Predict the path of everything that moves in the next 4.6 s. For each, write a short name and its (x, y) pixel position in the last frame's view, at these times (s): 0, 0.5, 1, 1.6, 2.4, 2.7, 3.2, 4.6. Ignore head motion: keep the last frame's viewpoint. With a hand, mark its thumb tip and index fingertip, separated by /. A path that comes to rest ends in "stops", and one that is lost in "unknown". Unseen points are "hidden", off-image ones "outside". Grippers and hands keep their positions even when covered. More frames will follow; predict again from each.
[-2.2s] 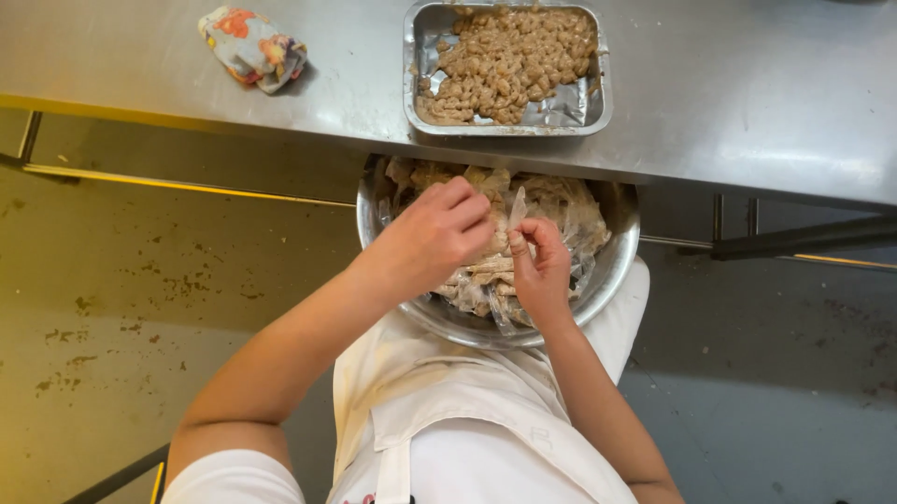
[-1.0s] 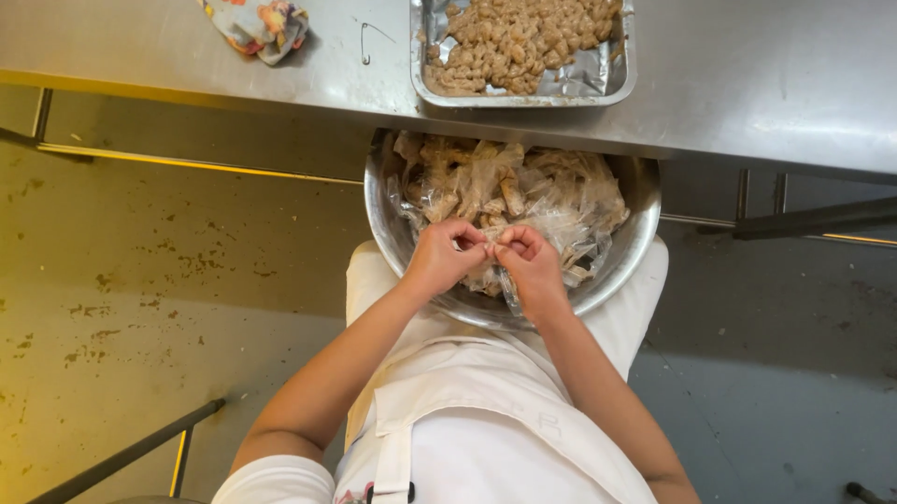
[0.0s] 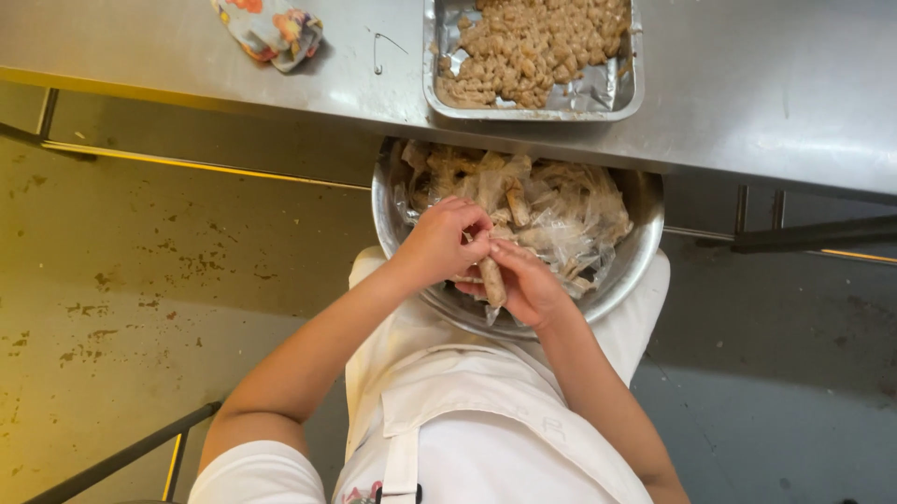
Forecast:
floral cloth: (271, 31) (291, 40) (511, 245) (489, 243) (464, 233) stops
small plastic-wrapped sausage: (492, 281) (520, 270) hidden hidden hidden hidden hidden hidden
small plastic-wrapped sausage: hidden hidden hidden hidden (614, 230) (552, 245) (530, 287) (510, 224)
left hand: (485, 230)/(481, 231) (318, 75)/(314, 79) (493, 238)/(495, 233) (469, 226)/(457, 200) (604, 232)/(616, 204) (561, 186)/(575, 198) (496, 206)/(508, 182) (513, 246)/(521, 257)
right hand: (489, 244)/(476, 248) (530, 241)/(513, 248) (510, 259)/(503, 264) (507, 259)/(494, 261) (619, 210)/(614, 212) (567, 235)/(555, 236) (533, 260)/(521, 269) (538, 223)/(533, 224)

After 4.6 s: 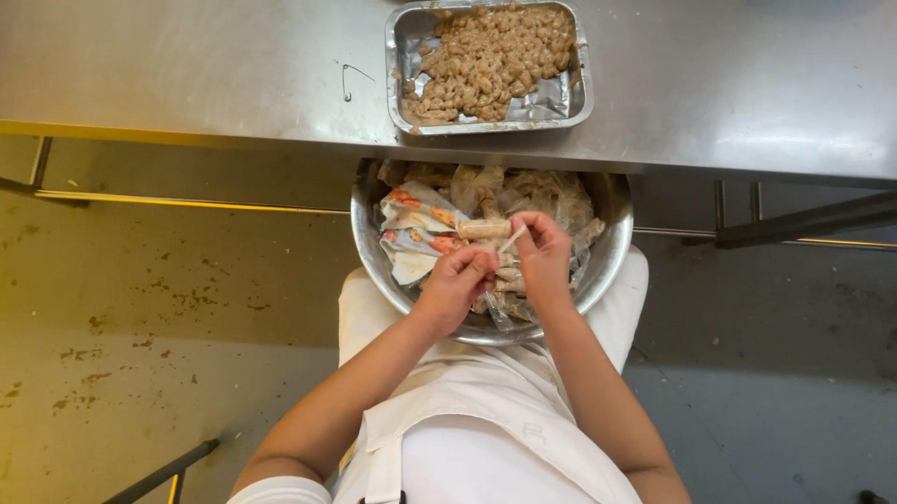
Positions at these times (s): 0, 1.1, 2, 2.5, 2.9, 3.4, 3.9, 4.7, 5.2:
floral cloth: (418, 230) (418, 230) (487, 251) (449, 245) (422, 241) stops
small plastic-wrapped sausage: (484, 228) (498, 280) (502, 279) (504, 279) hidden hidden hidden hidden hidden
small plastic-wrapped sausage: hidden hidden hidden hidden hidden (545, 257) (524, 287) (597, 284) (489, 244)
left hand: (488, 248)/(496, 259) (485, 276)/(485, 268) (485, 252)/(493, 250) (477, 251)/(483, 197) (535, 49)/outside (562, 209)/(576, 209) (470, 170)/(485, 168) (445, 117)/(450, 117) (484, 246)/(478, 211)
right hand: (510, 225)/(505, 227) (490, 273)/(493, 262) (485, 270)/(481, 269) (523, 254)/(510, 249) (576, 231)/(571, 235) (560, 225)/(554, 206) (525, 259)/(516, 271) (594, 265)/(581, 275) (492, 242)/(493, 243)

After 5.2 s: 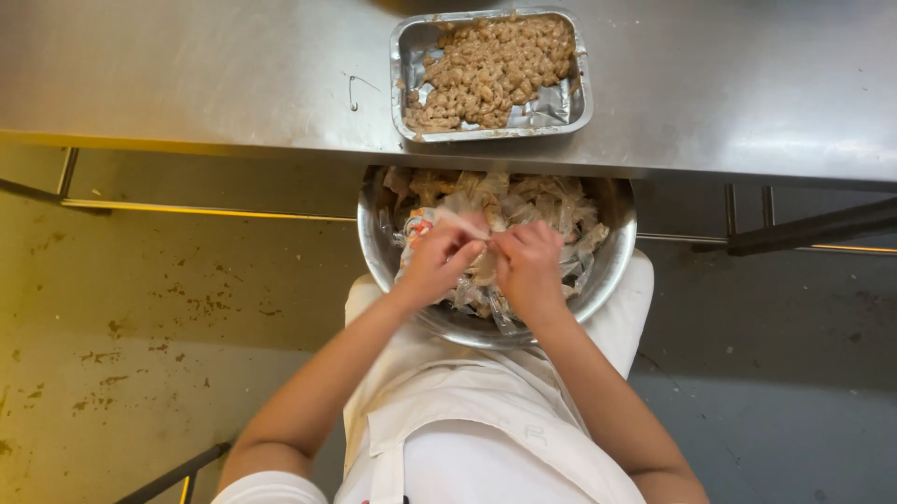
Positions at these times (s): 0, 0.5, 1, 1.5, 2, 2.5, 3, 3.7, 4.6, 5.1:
floral cloth: (416, 231) (416, 231) (416, 231) (416, 231) (416, 231) (494, 293) (471, 269) (462, 249) stops
small plastic-wrapped sausage: (489, 245) (497, 257) (496, 280) (484, 292) hidden hidden hidden hidden hidden hidden
small plastic-wrapped sausage: hidden hidden hidden hidden hidden hidden hidden (588, 254) (535, 292) (562, 281)
left hand: (484, 247)/(478, 212) (492, 236)/(497, 236) (487, 278)/(486, 274) (478, 280)/(481, 273) (486, 261)/(490, 260) (486, 275)/(488, 252) (461, 235)/(469, 212) (559, 245)/(554, 239) (507, 217)/(525, 207) (534, 281)/(524, 275)
right hand: (493, 243)/(494, 244) (495, 252)/(495, 244) (494, 273)/(496, 262) (487, 282)/(487, 274) (491, 274)/(481, 271) (496, 270)/(487, 266) (517, 271)/(505, 272) (599, 248)/(583, 257) (535, 264)/(525, 270) (535, 280)/(530, 277)

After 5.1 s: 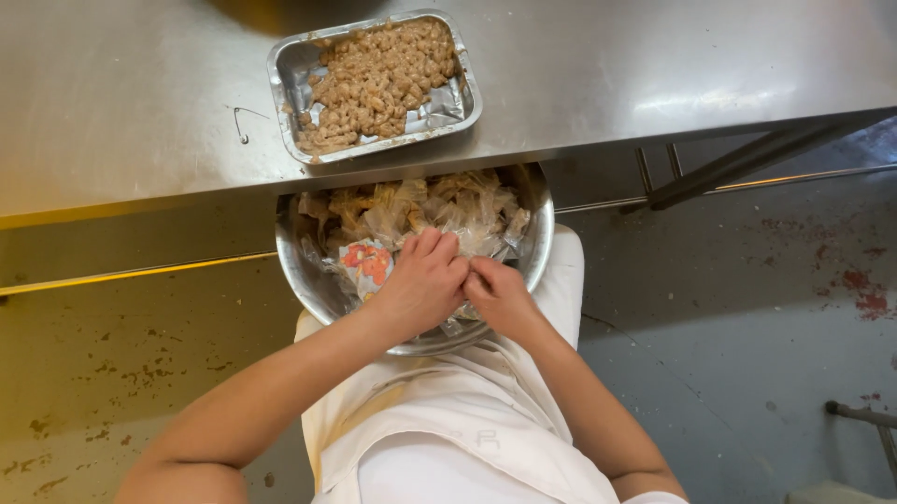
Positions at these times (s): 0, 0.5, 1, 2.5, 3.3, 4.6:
floral cloth: (367, 266) (367, 266) (367, 266) (373, 283) (363, 251) (332, 238)
small plastic-wrapped sausage: (489, 272) (514, 255) (429, 252) (426, 314) (427, 287) hidden
left hand: (464, 278)/(452, 274) (417, 171)/(404, 124) (423, 252)/(427, 255) (392, 298)/(385, 274) (386, 260)/(364, 220) (409, 184)/(421, 202)
right hand: (467, 276)/(462, 274) (516, 245)/(509, 252) (443, 235)/(439, 238) (421, 283)/(410, 287) (432, 263)/(420, 263) (445, 256)/(437, 264)

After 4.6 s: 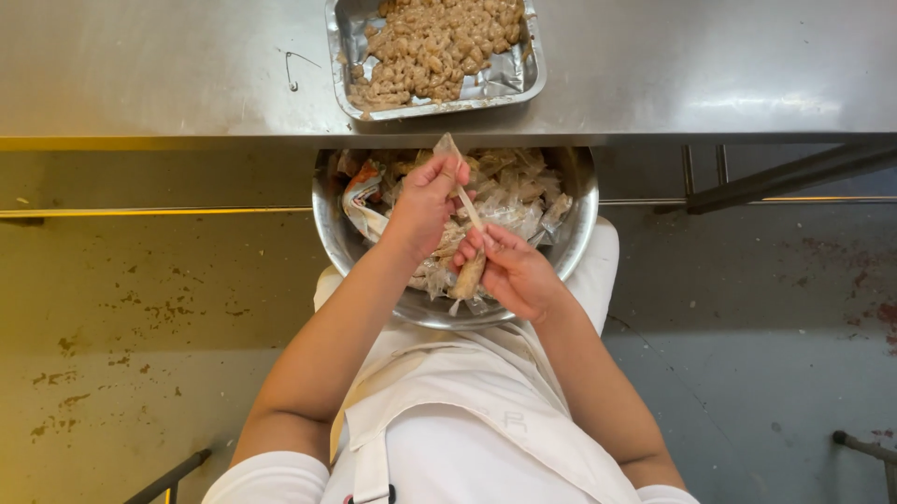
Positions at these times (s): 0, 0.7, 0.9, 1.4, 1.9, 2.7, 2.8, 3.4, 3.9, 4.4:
open safety pin: (293, 67) (293, 67) (293, 67) (293, 67) (293, 67) (303, 141) (299, 136) (274, 97) (249, 61) (249, 61)
small plastic-wrapped sausage: (469, 276) (502, 263) (511, 260) (542, 238) (452, 249) (459, 235) (456, 228) (462, 237) (472, 265) (455, 275)
left hand: (456, 156)/(466, 177) (468, 257)/(470, 249) (493, 245)/(492, 235) (433, 186)/(437, 138) (446, 216)/(454, 223) (295, 143)/(295, 119) (307, 146)/(320, 144) (346, 115)/(347, 109) (467, 260)/(471, 251) (449, 270)/(451, 260)
right hand: (485, 235)/(476, 243) (481, 256)/(475, 258) (522, 257)/(516, 264) (541, 229)/(539, 233) (468, 225)/(465, 223) (489, 217)/(486, 217) (488, 214)/(485, 214) (489, 225)/(489, 222) (478, 253)/(477, 249) (457, 265)/(462, 254)

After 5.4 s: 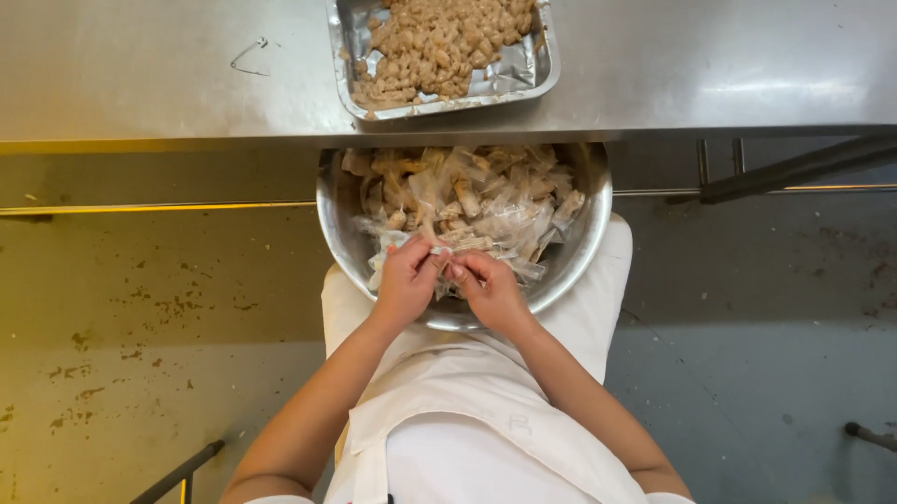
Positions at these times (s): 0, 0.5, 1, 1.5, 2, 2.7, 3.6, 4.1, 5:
floral cloth: (398, 258) (372, 217) stops
small plastic-wrapped sausage: hidden hidden (527, 228) (492, 296) (514, 279) (547, 254) (478, 275) (468, 284) (458, 284)
left hand: (444, 247)/(446, 256) (468, 255)/(476, 221) (522, 243)/(517, 218) (455, 167)/(463, 177) (491, 266)/(490, 260) (421, 169)/(446, 125) (473, 263)/(474, 257) (464, 275)/(466, 266) (458, 256)/(467, 254)
right hand: (451, 268)/(446, 272) (520, 243)/(528, 255) (536, 223)/(523, 228) (500, 271)/(487, 275) (499, 267)/(493, 275) (542, 247)/(535, 252) (479, 260)/(478, 256) (469, 271)/(475, 261) (464, 272)/(453, 268)

